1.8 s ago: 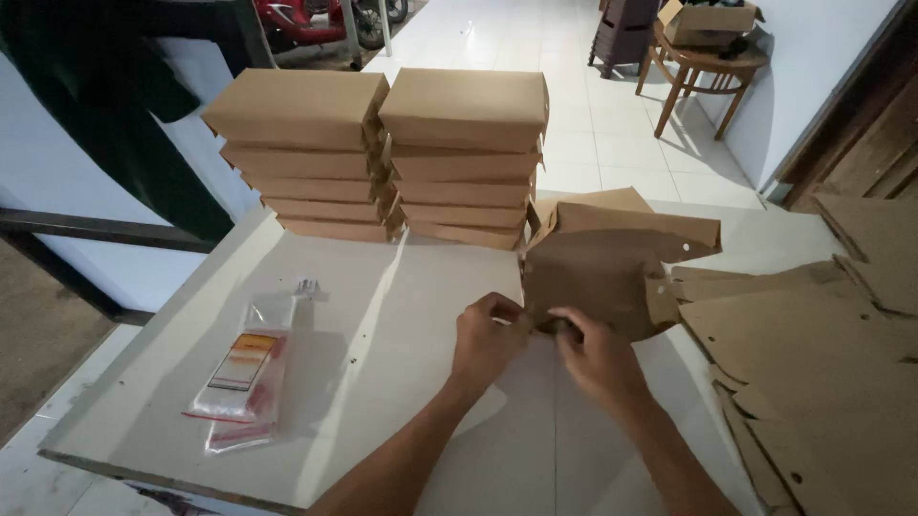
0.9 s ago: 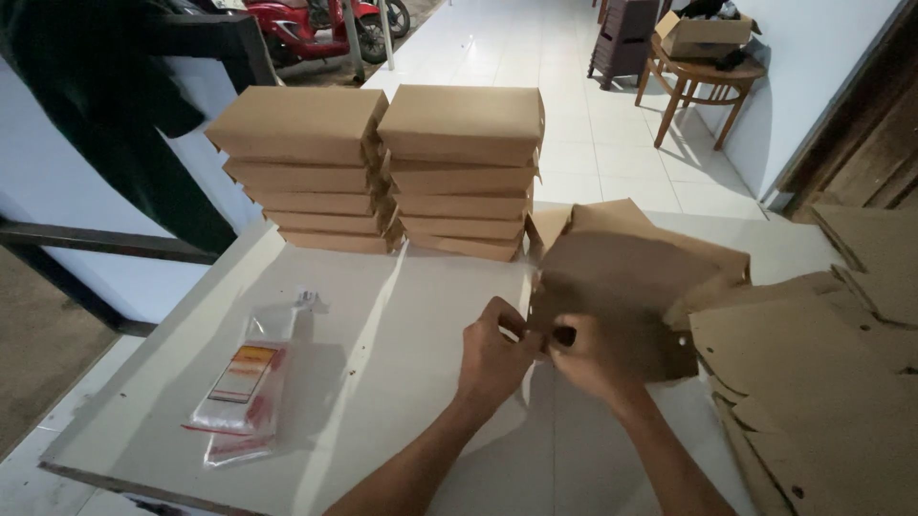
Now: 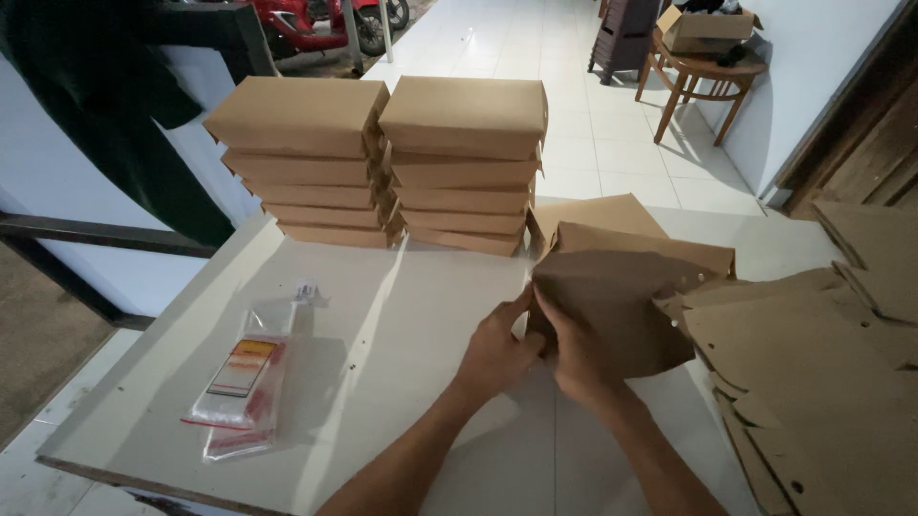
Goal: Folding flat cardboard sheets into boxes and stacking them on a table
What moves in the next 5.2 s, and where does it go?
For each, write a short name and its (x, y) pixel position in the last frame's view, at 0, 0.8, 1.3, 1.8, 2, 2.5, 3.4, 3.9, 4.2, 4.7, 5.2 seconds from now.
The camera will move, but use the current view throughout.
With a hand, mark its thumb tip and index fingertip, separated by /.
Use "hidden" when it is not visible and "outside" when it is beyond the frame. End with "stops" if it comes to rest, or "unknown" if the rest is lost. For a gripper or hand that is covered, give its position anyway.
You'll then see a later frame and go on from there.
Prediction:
brown cardboard box with open flaps: (628, 298) (588, 293) (580, 316) (574, 331) (578, 326) (566, 329) (575, 340) (564, 319) (568, 321) (562, 313) (598, 299)
left hand: (540, 335)/(533, 285) (502, 312)/(497, 261) (480, 302)/(492, 285) (466, 309)/(491, 279) (488, 302)/(494, 276) (480, 300)/(503, 274) (485, 320)/(499, 281) (517, 343)/(496, 266) (517, 342)/(525, 318) (508, 321)/(509, 275) (605, 398)/(604, 354)
right hand: (557, 338)/(530, 286) (657, 293)/(680, 250) (651, 297)/(662, 306) (662, 327)/(639, 300) (648, 333)/(639, 294) (649, 332)/(639, 305) (635, 354)/(611, 326) (588, 367)/(585, 299) (578, 366)/(584, 309) (606, 361)/(586, 298) (655, 323)/(633, 279)

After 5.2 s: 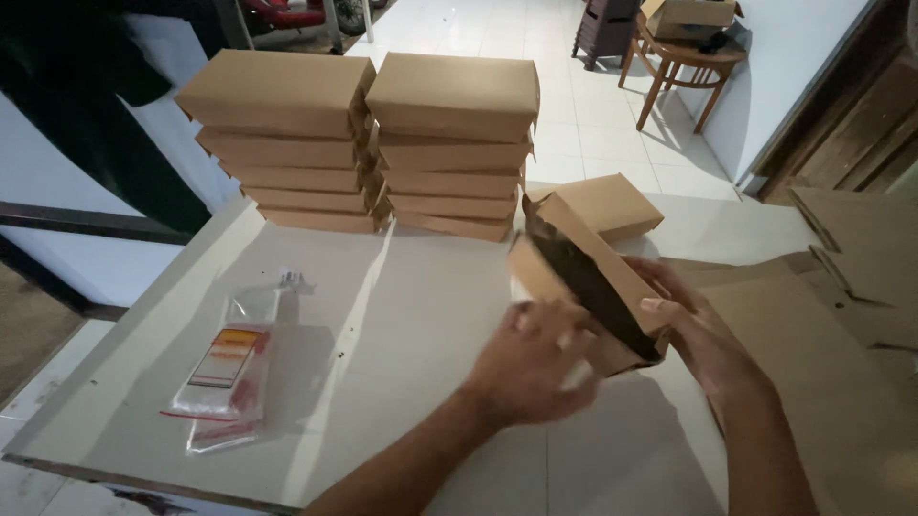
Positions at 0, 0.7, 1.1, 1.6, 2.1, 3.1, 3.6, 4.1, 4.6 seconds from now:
brown cardboard box with open flaps: (588, 284) (595, 272) (559, 294) (564, 295) (566, 299) (576, 299) stops
left hand: (595, 381)/(594, 338) (574, 378)/(628, 352) (588, 377)/(618, 342) (579, 363)/(578, 331) (571, 331)/(559, 335) (520, 309)/(518, 293) (521, 297)/(519, 281) (523, 300)/(528, 277) (556, 324)/(523, 258)
right hand: (644, 307)/(622, 263) (693, 304)/(661, 263) (639, 344)/(613, 283) (601, 344)/(593, 280) (597, 366)/(592, 285) (567, 335)/(578, 269) (567, 326)/(571, 259) (562, 319)/(571, 253) (576, 308)/(580, 248)

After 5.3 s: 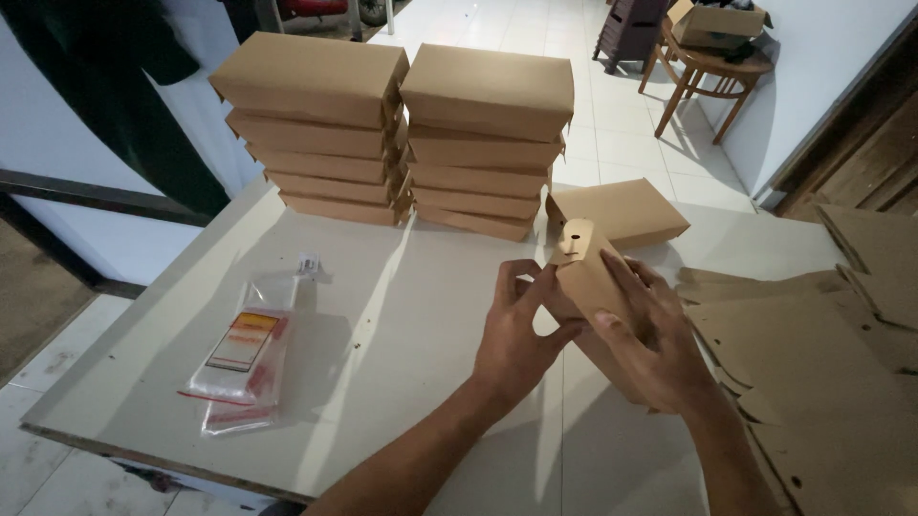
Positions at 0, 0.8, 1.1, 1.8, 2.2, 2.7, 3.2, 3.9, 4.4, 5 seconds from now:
brown cardboard box with open flaps: (602, 304) (608, 309) (609, 306) (608, 305) (615, 308) (613, 308) (599, 300) (624, 313) (616, 319) (632, 320)
left hand: (579, 328)/(557, 257) (567, 302)/(566, 260) (565, 301)/(566, 264) (552, 288)/(565, 259) (564, 298)/(578, 279) (567, 299)/(581, 280) (547, 284)/(564, 275) (627, 354)/(571, 249) (619, 352)/(566, 242) (581, 313)/(587, 258)
right hand: (601, 319)/(605, 254) (614, 322)/(613, 261) (616, 315)/(610, 255) (619, 308)/(613, 248) (653, 301)/(644, 251) (630, 311)/(622, 248) (596, 326)/(613, 256) (693, 287)/(630, 272) (673, 313)/(624, 300) (648, 366)/(634, 273)

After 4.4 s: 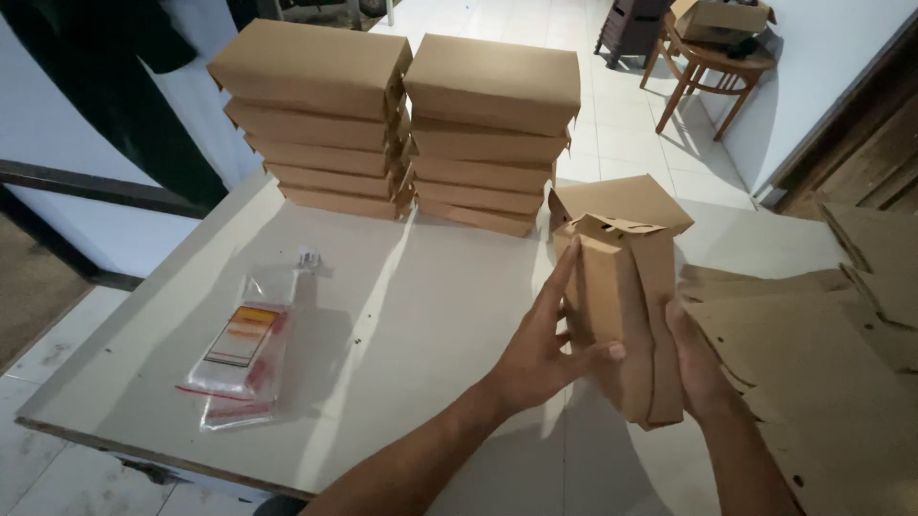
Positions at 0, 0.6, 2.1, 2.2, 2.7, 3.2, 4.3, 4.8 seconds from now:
brown cardboard box with open flaps: (621, 315) (639, 317) (638, 328) (637, 329) (633, 329) (620, 318) (610, 277) (603, 276)
left hand: (627, 350)/(573, 237) (588, 309)/(594, 253) (593, 308)/(595, 264) (593, 309)/(593, 262) (594, 321)/(545, 253) (580, 306)/(577, 247) (544, 282)/(527, 210) (542, 287)/(528, 218)
right hand: (678, 309)/(628, 296) (654, 363)/(641, 269) (688, 320)/(699, 346) (686, 324)/(683, 341) (683, 328)/(670, 346) (638, 344)/(684, 245) (660, 305)/(690, 242) (648, 305)/(676, 243)

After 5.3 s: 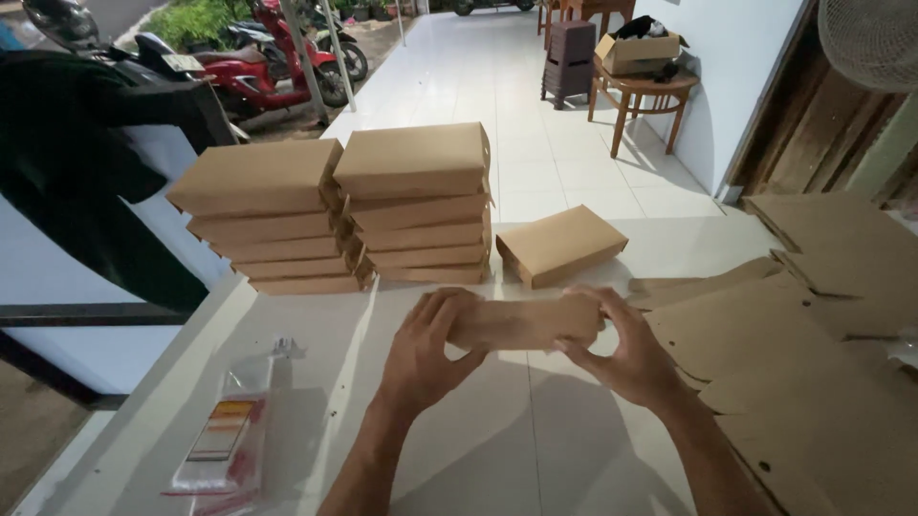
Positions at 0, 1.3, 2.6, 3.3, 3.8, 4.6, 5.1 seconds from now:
brown cardboard box with open flaps: (524, 322) (583, 353) (623, 258) (558, 240) (551, 235) stops
closed brown cardboard box: (561, 245) (557, 247) (547, 277) stops
left hand: (490, 343)/(479, 302) (550, 383)/(530, 336) (507, 338)/(498, 313) (478, 318)/(492, 311) (479, 321)/(492, 317) (484, 329)/(497, 325) (492, 334)/(505, 333)
right hand: (559, 350)/(564, 291) (609, 274)/(596, 240) (692, 242)/(708, 232) (615, 221)/(625, 213) (504, 383)/(511, 374) (726, 462)/(726, 411) unknown

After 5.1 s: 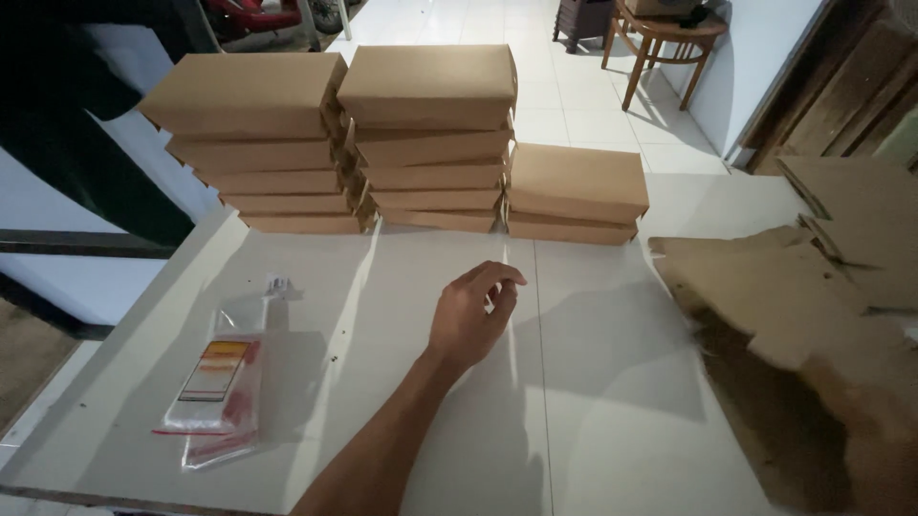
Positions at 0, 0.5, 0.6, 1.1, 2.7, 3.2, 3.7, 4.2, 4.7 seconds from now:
flat die-cut cardboard sheet: (820, 344) (815, 347) (814, 369) (810, 382) (713, 431) (539, 402) (544, 376) (586, 399) (581, 394)
left hand: (508, 287)/(522, 287) (509, 293)/(525, 294) (512, 295)/(528, 297) (512, 298)/(529, 299) (510, 269)/(543, 262) (487, 300)/(483, 260) (480, 293)/(454, 236) (578, 262)/(572, 250) (599, 242)/(597, 235)

